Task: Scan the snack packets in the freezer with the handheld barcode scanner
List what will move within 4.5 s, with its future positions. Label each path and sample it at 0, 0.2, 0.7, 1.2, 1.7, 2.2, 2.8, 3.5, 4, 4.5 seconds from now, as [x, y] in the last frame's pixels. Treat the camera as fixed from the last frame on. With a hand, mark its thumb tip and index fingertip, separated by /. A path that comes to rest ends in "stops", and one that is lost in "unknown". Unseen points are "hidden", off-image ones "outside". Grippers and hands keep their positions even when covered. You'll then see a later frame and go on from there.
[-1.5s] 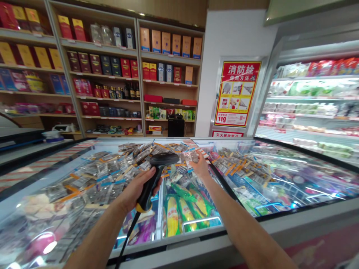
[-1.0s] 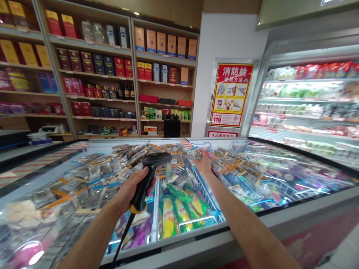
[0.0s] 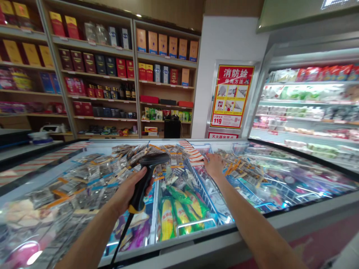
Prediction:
black and yellow barcode scanner: [146, 175] [146, 175] [149, 176] [148, 176] [148, 177] [148, 177] [147, 176] [151, 164] [150, 166] [151, 168]
clear snack packet with orange edge: [175, 159] [175, 159] [179, 159] [180, 161] [184, 158] [216, 159] [217, 159] hidden hidden hidden
left hand: [149, 169]/[152, 176] [149, 169]/[152, 179] [152, 169]/[155, 180] [151, 170]/[154, 181] [152, 170]/[154, 181] [150, 170]/[153, 181] [149, 169]/[153, 180] [153, 157]/[155, 168] [151, 159]/[155, 171] [153, 162]/[156, 173]
right hand: [205, 160]/[205, 157] [189, 159]/[190, 159] [182, 161]/[182, 157] [187, 162]/[186, 159] [191, 161]/[190, 158] [221, 164]/[218, 160] [218, 163]/[220, 159] [175, 161]/[176, 156] [180, 163]/[188, 163] [188, 162]/[188, 156]

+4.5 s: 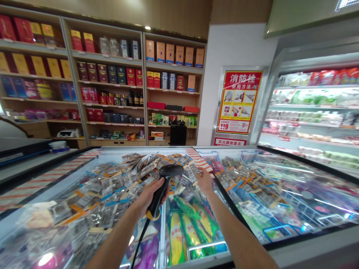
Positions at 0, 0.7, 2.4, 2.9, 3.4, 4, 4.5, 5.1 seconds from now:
clear snack packet: [192, 173] [203, 170] hidden hidden hidden hidden hidden hidden
clear snack packet with blue edge: hidden hidden hidden [188, 179] [187, 178] [200, 171] [211, 165] [227, 174]
right hand: [197, 174]/[197, 168] [210, 172]/[209, 166] unknown

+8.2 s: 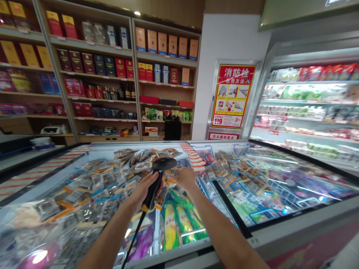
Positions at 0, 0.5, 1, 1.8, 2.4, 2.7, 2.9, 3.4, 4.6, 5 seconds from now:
clear snack packet with orange edge: hidden [184, 166] [186, 163] [198, 161] hidden hidden hidden hidden hidden hidden
clear snack packet with orange edge: hidden hidden hidden hidden [165, 177] [178, 163] [186, 166] hidden hidden hidden
clear snack packet with orange edge: hidden hidden hidden hidden hidden hidden hidden [174, 178] [203, 159] [196, 162]
left hand: [160, 173]/[162, 183] [162, 174]/[163, 182] [162, 174]/[163, 183] [157, 171]/[159, 182] [154, 170]/[158, 180] [155, 171]/[157, 180] [156, 171]/[157, 180] [156, 172]/[158, 181] [156, 172]/[157, 181] [153, 170]/[155, 180]

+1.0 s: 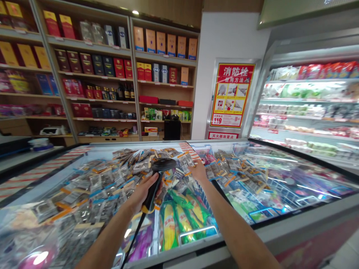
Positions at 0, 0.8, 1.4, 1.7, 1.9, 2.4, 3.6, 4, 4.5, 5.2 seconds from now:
black and yellow barcode scanner: [156, 179] [152, 176] [151, 175] [151, 176] [151, 177] [151, 177] [151, 177] [149, 177] [146, 175] [146, 176]
clear snack packet with orange edge: [185, 162] [197, 160] hidden hidden hidden hidden hidden hidden hidden hidden
clear snack packet with orange edge: hidden hidden [164, 177] [177, 163] [185, 165] hidden hidden hidden hidden hidden
clear snack packet with orange edge: hidden hidden hidden hidden hidden [173, 177] [202, 159] [195, 161] hidden hidden
left hand: [160, 174]/[162, 183] [155, 171]/[157, 182] [152, 170]/[156, 180] [153, 171]/[155, 180] [154, 171]/[155, 180] [154, 172]/[157, 181] [154, 172]/[156, 181] [151, 170]/[154, 181] stops
right hand: [190, 167]/[192, 162] [196, 160]/[199, 157] [165, 174]/[166, 175] [181, 159]/[179, 158] [186, 155]/[185, 152] [176, 185]/[182, 177] [209, 159]/[208, 154] [192, 165]/[193, 161] [170, 178]/[172, 170] [180, 171]/[175, 166]

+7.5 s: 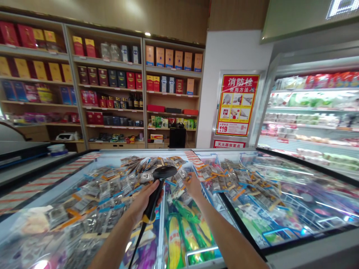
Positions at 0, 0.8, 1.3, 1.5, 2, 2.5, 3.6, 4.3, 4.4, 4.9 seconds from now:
black and yellow barcode scanner: [158, 187] [159, 187] [157, 188] [158, 188] [153, 185] [151, 184] [159, 189] stops
clear snack packet with orange edge: [182, 177] [188, 176] [206, 170] [219, 171] hidden hidden hidden hidden hidden hidden
clear snack packet with blue edge: hidden hidden hidden hidden hidden [168, 178] [188, 178] [188, 177] [187, 177] [185, 174]
left hand: [161, 180]/[162, 192] [162, 182]/[165, 192] [159, 181]/[162, 190] [159, 181]/[163, 190] [154, 178]/[160, 188] [154, 177]/[158, 186] [161, 182]/[164, 194] [164, 183]/[165, 193] [164, 183]/[165, 192] [160, 183]/[164, 194]
right hand: [185, 181]/[187, 174] [192, 177]/[194, 173] [209, 170]/[213, 166] [220, 169]/[223, 166] [174, 179]/[182, 181] [167, 182]/[174, 173] [193, 182]/[192, 175] [193, 180]/[191, 175] [193, 180]/[190, 175] [193, 177]/[191, 171]

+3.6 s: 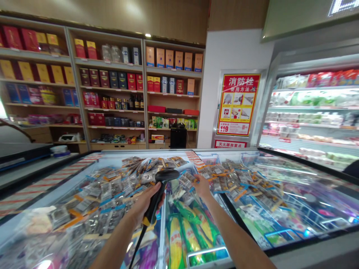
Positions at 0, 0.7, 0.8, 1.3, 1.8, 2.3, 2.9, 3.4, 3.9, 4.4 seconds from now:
black and yellow barcode scanner: [159, 190] [162, 191] [161, 190] [160, 189] [160, 189] [159, 188] [162, 191] [163, 197] [165, 196] [155, 219]
clear snack packet with blue edge: [188, 179] [188, 178] [188, 178] [186, 175] [188, 174] [188, 174] [208, 169] hidden hidden hidden
left hand: [162, 183]/[164, 195] [165, 184]/[166, 194] [164, 184]/[165, 193] [161, 184]/[164, 195] [161, 182]/[165, 189] [162, 183]/[164, 191] [164, 184]/[164, 196] [165, 191]/[164, 203] [167, 193]/[168, 203] [154, 218]/[156, 229]
right hand: [194, 183]/[193, 176] [194, 181]/[191, 176] [194, 181]/[191, 176] [194, 178]/[192, 172] [193, 179]/[192, 173] [193, 178]/[192, 172] [212, 169]/[211, 163] unknown

